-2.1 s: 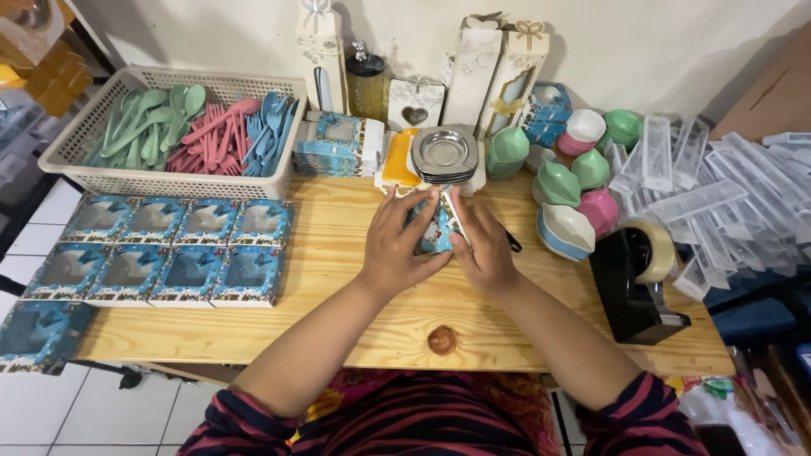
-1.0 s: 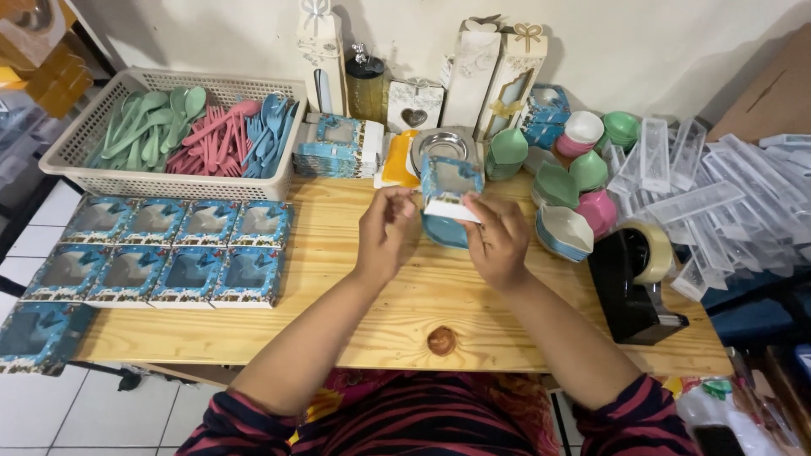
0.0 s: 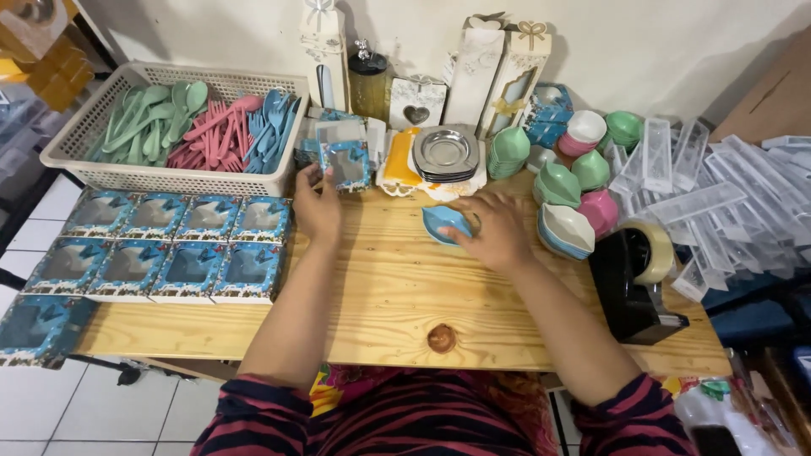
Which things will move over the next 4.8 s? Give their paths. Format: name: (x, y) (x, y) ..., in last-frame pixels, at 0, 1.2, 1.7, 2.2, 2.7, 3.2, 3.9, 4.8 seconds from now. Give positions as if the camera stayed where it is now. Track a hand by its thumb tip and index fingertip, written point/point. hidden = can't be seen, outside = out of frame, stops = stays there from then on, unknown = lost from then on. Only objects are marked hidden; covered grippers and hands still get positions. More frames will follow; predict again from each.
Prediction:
blue leaf-shaped bowl: (446, 225) (430, 213) (407, 206) (406, 205) (407, 205) (408, 207) (435, 235) (434, 239)
small black snips: (510, 237) (510, 237) (483, 218) (484, 221) (484, 220) (475, 213) (462, 230) (453, 235)
left hand: (329, 171)/(317, 167) (443, 218)/(434, 188) (424, 205)/(416, 185) (420, 202)/(418, 185) (421, 203)/(418, 186) (421, 207)/(418, 188) (447, 264)/(448, 224) (445, 266)/(448, 222)
right hand: (444, 232)/(456, 204) (430, 241)/(438, 192) (475, 225)/(484, 212) (486, 228)/(491, 217) (490, 230)/(495, 213) (477, 219)/(475, 211) (445, 231)/(442, 206) (448, 239)/(443, 214)

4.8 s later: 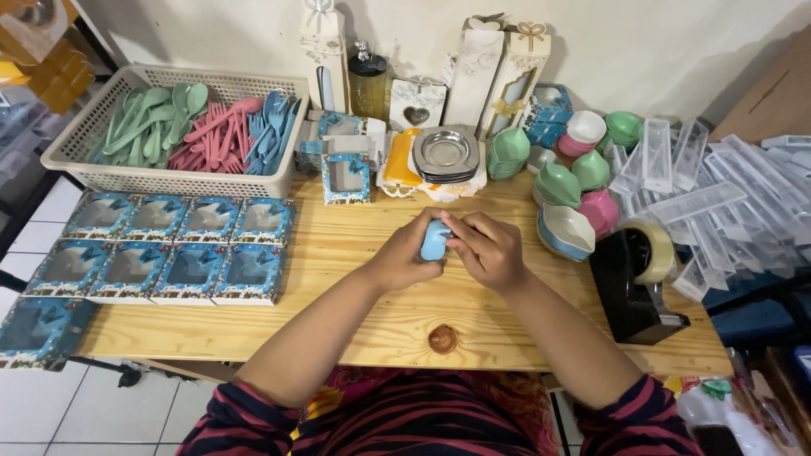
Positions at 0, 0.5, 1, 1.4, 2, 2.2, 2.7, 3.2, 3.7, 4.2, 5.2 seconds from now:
blue leaf-shaped bowl: (435, 239) (434, 242) (432, 240) (432, 241) (431, 241) (431, 242) (435, 248) (435, 250) (437, 260) (430, 258) (433, 248)
small black snips: (454, 236) (450, 235) (448, 237) (448, 237) (462, 230) (454, 241) (449, 243) (451, 246) (479, 234) (483, 228) (465, 224)
left hand: (446, 266)/(448, 223) (446, 267)/(448, 225) (444, 267)/(446, 224) (443, 267)/(445, 224) (444, 265)/(449, 225) (443, 264)/(448, 228) (443, 275)/(456, 236) (442, 275)/(452, 242) (436, 256)/(458, 232) (426, 249)/(454, 234) (443, 235)/(455, 223)
right hand: (448, 240)/(443, 215) (453, 238)/(442, 219) (449, 242)/(440, 216) (450, 242)/(441, 221) (461, 236)/(446, 209) (452, 247)/(444, 215) (452, 248)/(442, 218) (454, 246)/(436, 223) (447, 237)/(452, 216) (455, 224)/(455, 217) (461, 236)/(450, 202)

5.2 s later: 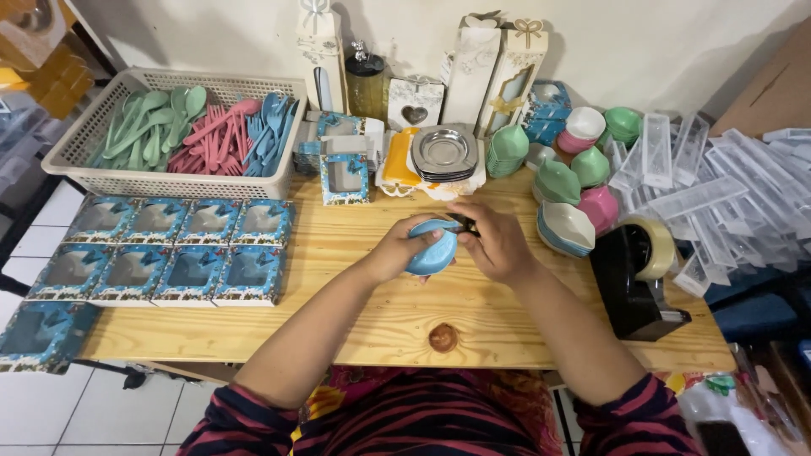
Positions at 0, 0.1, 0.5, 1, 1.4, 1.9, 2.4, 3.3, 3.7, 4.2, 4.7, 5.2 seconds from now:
small black snips: (463, 223) (462, 224) (461, 231) (460, 231) (460, 234) (463, 224) (479, 223) (469, 231) (455, 238) (452, 242) stops
left hand: (442, 234)/(454, 222) (441, 234)/(453, 224) (438, 238)/(450, 229) (438, 241)/(450, 236) (436, 239)/(448, 235) (435, 241)/(447, 237) (441, 244)/(452, 240) (438, 227)/(442, 224) (437, 228)/(440, 235) (437, 226)/(436, 240) stops
right hand: (459, 234)/(448, 201) (458, 234)/(447, 206) (461, 235)/(441, 213) (466, 227)/(442, 220) (465, 234)/(442, 215) (474, 222)/(449, 218) (461, 213)/(454, 218) (448, 224)/(440, 213) (443, 240)/(437, 221) (440, 237)/(429, 227) (445, 235)/(431, 226) (441, 241)/(431, 229)

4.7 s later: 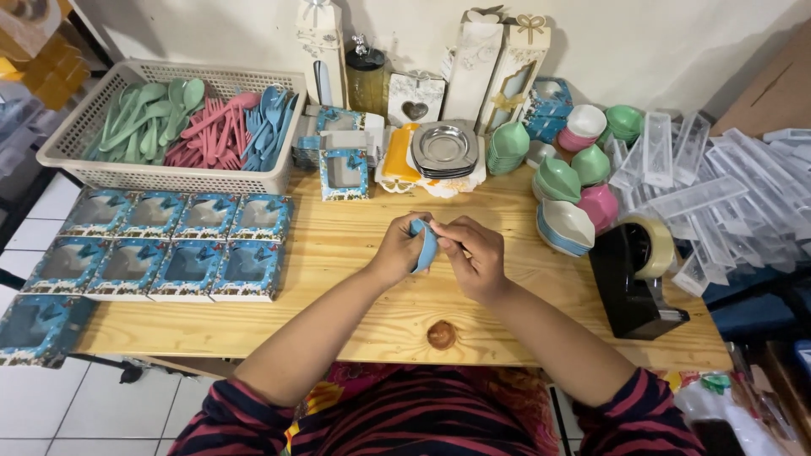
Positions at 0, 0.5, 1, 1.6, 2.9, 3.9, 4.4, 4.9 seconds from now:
small black snips: (455, 242) (454, 242) (455, 243) (453, 242) (452, 243) (453, 244) (462, 239) (481, 229)
left hand: (437, 223)/(437, 240) (439, 224)/(438, 242) (442, 224)/(440, 242) (442, 224)/(439, 245) (442, 229)/(434, 245) (443, 229)/(439, 252) (445, 225)/(435, 260) (447, 230)/(444, 240)
right hand: (446, 232)/(431, 223) (442, 239)/(431, 227) (445, 241)/(434, 227) (446, 242)/(435, 227) (444, 242)/(435, 230) (445, 245)/(435, 227) (452, 245)/(441, 221) (462, 215)/(458, 222)

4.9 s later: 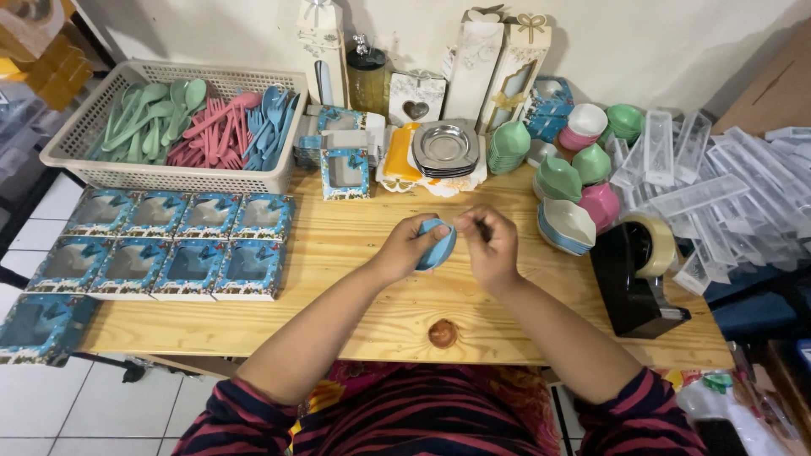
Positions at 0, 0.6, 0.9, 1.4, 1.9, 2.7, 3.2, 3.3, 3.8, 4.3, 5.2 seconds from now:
blue leaf-shaped bowl: (435, 244) (437, 222) (427, 215) (420, 218) (421, 217) (418, 216) (409, 212) (411, 213) (423, 222) (433, 229) (426, 229)
small black snips: (482, 228) (485, 213) (488, 212) (448, 258) (446, 233) (433, 241) (424, 238) (429, 232) (449, 243) (455, 227) (464, 218)
left hand: (448, 229)/(445, 238) (431, 215)/(432, 205) (420, 202)/(411, 190) (430, 215)/(421, 197) (426, 219)/(423, 187) (421, 220)/(422, 185) (413, 214)/(404, 175) (416, 216)/(410, 176) (428, 226)/(426, 187) (463, 263)/(448, 194) (434, 250)/(433, 216)
right hand: (463, 214)/(459, 221) (462, 202)/(466, 195) (454, 208)/(464, 206) (412, 255)/(425, 257) (435, 235)/(436, 208) (429, 241)/(422, 217) (427, 244)/(419, 223) (432, 238)/(426, 215) (426, 251)/(424, 217) (442, 221)/(440, 223) (448, 217)/(459, 224)

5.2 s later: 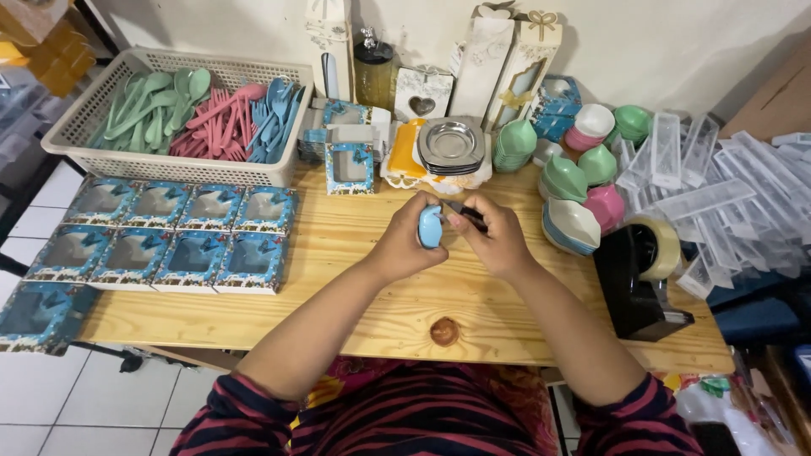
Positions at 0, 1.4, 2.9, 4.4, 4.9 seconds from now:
small black snips: (469, 217) (471, 214) (488, 212) (476, 226) (477, 226)
right hand: (454, 215)/(464, 222) (458, 213)/(467, 218) (455, 217)/(471, 202) (449, 223)/(450, 221) (451, 222)/(450, 219)

